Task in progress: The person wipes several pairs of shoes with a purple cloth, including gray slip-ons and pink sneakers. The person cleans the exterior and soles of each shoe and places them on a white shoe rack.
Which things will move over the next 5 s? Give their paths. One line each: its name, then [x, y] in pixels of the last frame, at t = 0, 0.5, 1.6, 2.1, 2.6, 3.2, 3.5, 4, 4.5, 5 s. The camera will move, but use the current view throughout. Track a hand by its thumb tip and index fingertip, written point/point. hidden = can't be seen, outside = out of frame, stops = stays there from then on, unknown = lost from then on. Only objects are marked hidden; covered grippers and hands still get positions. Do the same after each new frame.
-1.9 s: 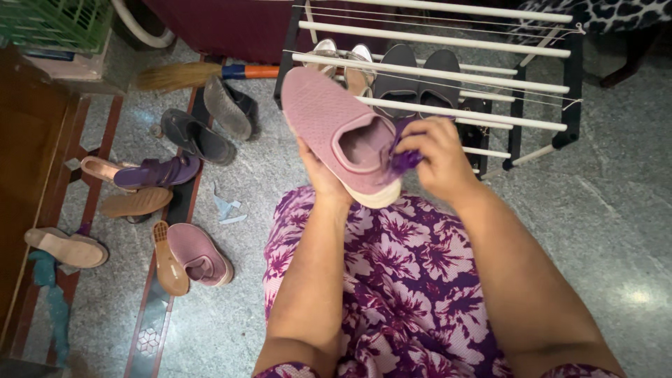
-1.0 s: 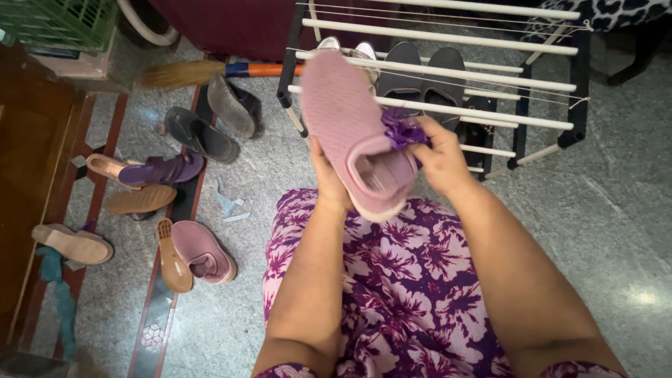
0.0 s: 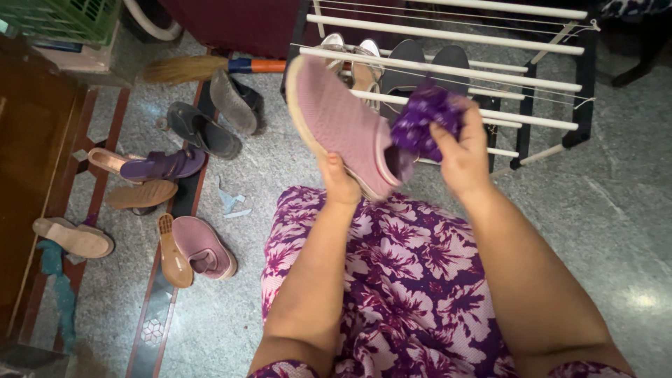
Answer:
pink knit sneaker: [342, 126] [372, 134] [366, 135] [414, 160] [422, 168] [381, 136] [419, 172] [400, 150] [386, 139] [375, 140]
purple cloth: [426, 122] [391, 138] [396, 157] [413, 128] [431, 123] [382, 170] [412, 129] [418, 140] [462, 110] [399, 151]
left hand: [333, 159]/[330, 123] [362, 151]/[363, 125] [345, 139]/[364, 125] [387, 151]/[415, 150] [399, 154]/[427, 164] [355, 138]/[392, 142] [393, 156]/[417, 163] [360, 148]/[399, 142] [360, 154]/[383, 132] [349, 150]/[381, 131]
right hand: [436, 127]/[444, 102] [393, 155]/[392, 135] [405, 165]/[401, 149] [410, 141]/[416, 119] [435, 133]/[438, 112] [383, 187]/[380, 167] [415, 142]/[412, 120] [430, 151]/[415, 130] [453, 114]/[474, 97] [417, 172]/[394, 152]

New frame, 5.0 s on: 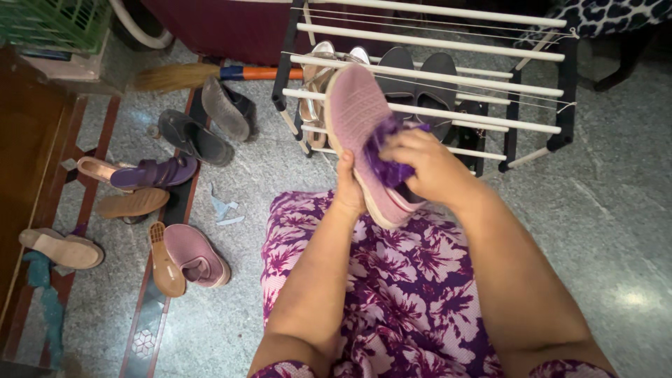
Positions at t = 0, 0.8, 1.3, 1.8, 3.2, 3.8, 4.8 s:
pink knit sneaker: [368, 143] [375, 142] [348, 135] [360, 142] [353, 141] [373, 147] [383, 160]
purple cloth: [391, 153] [441, 138] [449, 133] [408, 162] [392, 186] [472, 122] [377, 137]
left hand: [342, 152]/[374, 133] [337, 161]/[381, 133] [347, 150]/[350, 121] [354, 150]/[374, 136] [341, 158]/[355, 124] [379, 163]/[353, 129] [398, 191]/[379, 151]
right hand: [409, 174]/[387, 154] [421, 148]/[425, 129] [451, 134]/[446, 115] [406, 167]/[406, 162] [380, 228]/[388, 200] [504, 108]/[492, 96] [383, 159]/[374, 142]

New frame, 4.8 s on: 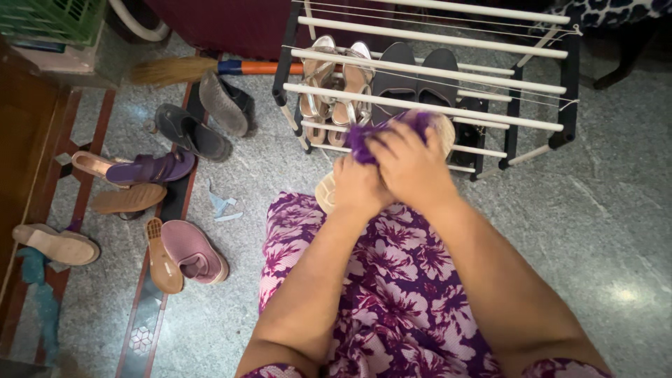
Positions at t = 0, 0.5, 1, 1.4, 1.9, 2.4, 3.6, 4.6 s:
pink knit sneaker: [383, 160] [377, 148] [368, 140] [403, 152] [402, 159] [321, 121] [334, 124] [361, 138]
purple cloth: [378, 136] [428, 109] [430, 109] [446, 129] [481, 100] [358, 168] [398, 154] [360, 150]
left hand: [398, 190]/[379, 150] [393, 178]/[352, 127] [398, 164]/[338, 128] [385, 160]/[374, 134] [379, 155]/[393, 147] [297, 134]/[308, 119] [309, 132]/[319, 122] [351, 145]/[356, 135]
right hand: [383, 158]/[374, 141] [421, 131]/[425, 114] [424, 121]/[431, 104] [424, 127]/[417, 118] [466, 100]/[496, 82] [387, 192]/[365, 175] [408, 176]/[404, 139] [369, 172]/[364, 147]

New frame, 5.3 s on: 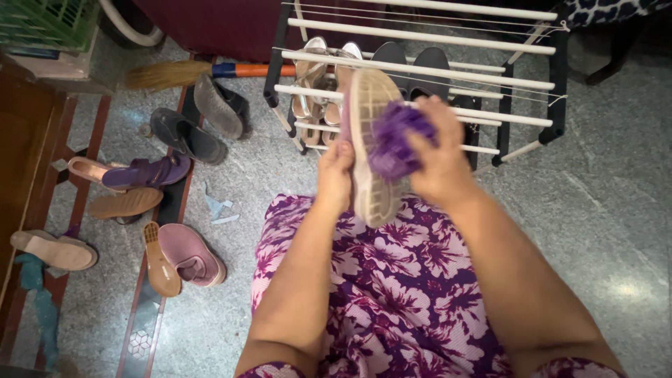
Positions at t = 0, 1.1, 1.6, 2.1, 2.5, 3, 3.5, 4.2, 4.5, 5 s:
pink knit sneaker: [373, 145] [328, 126] [342, 102] [338, 120] [373, 132] [363, 135] [354, 122] [457, 179] [483, 176] [478, 119]
purple cloth: [399, 140] [364, 146] [388, 130] [431, 117] [465, 107] [373, 168] [423, 189] [520, 230] [519, 221] [482, 173]
left hand: [348, 142]/[360, 140] [298, 136]/[307, 122] [305, 135]/[320, 110] [322, 143]/[348, 125] [362, 150]/[361, 132] [343, 141]/[360, 131] [319, 143]/[353, 122] [408, 162]/[411, 162] [416, 176]/[408, 166] [405, 177]/[394, 164]
right hand: [412, 159]/[399, 131] [393, 164]/[375, 134] [378, 161]/[398, 120] [400, 147]/[388, 154] [483, 96]/[479, 83] [390, 162]/[375, 154] [401, 164]/[401, 141] [503, 200]/[493, 203] [512, 189]/[506, 202] [495, 141]/[486, 145]

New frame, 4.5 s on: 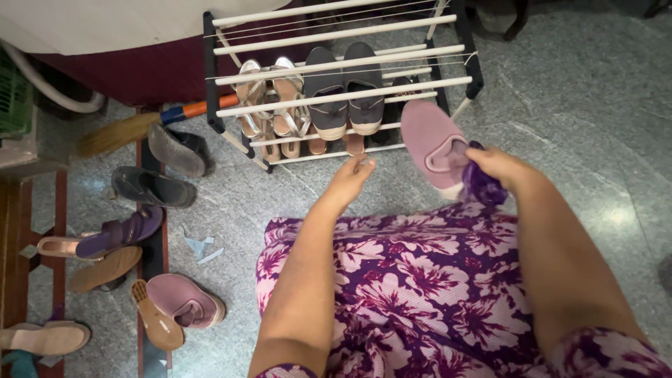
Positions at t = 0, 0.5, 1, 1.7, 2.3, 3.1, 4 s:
pink knit sneaker: [437, 147] [421, 98] [422, 83] [417, 86] [420, 67] stops
pink knit sneaker: [186, 301] [186, 301] [186, 301] [186, 301] [186, 301] [190, 302] [223, 323]
purple cloth: [482, 181] [441, 146] [442, 131] [432, 133] [367, 159] [195, 297] [213, 270]
left hand: [373, 163]/[366, 156] [365, 166]/[353, 157] [358, 169]/[342, 160] [355, 171]/[338, 160] [321, 159]/[301, 150] [206, 323]/[198, 328] [227, 332]/[228, 325]
right hand: [467, 152]/[467, 167] [444, 113]/[438, 119] [444, 91]/[441, 95] [438, 96]/[442, 99] [372, 132]/[371, 124] [192, 272]/[191, 265] [207, 249]/[204, 245]

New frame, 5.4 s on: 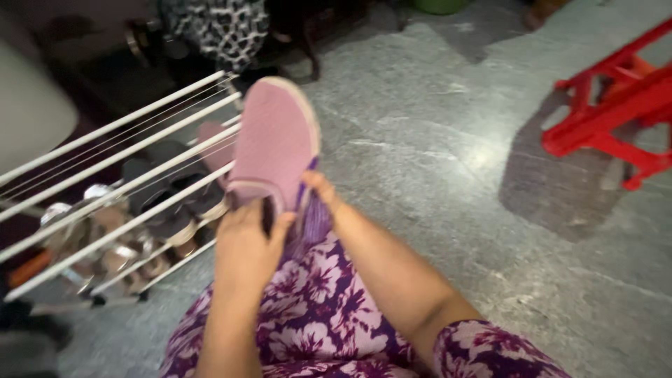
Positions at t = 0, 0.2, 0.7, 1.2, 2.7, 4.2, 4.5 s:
pink knit sneaker: [271, 163] [257, 161] [235, 151] [182, 212] [181, 242] [114, 263] [161, 243]
purple cloth: [310, 210] [295, 208] [275, 197] [234, 236] [188, 235] [173, 286] [190, 221]
left hand: [291, 213]/[260, 203] [273, 202]/[252, 190] [261, 196]/[222, 176] [168, 246]/[179, 234] [133, 301]/[164, 263] [70, 335]/[94, 292] [124, 292]/[140, 261]
right hand: [299, 182]/[280, 167] [289, 179]/[269, 164] [265, 165]/[253, 160] [203, 214]/[212, 207] [189, 237]/[183, 208] [184, 285]/[166, 266] [191, 221]/[190, 200]

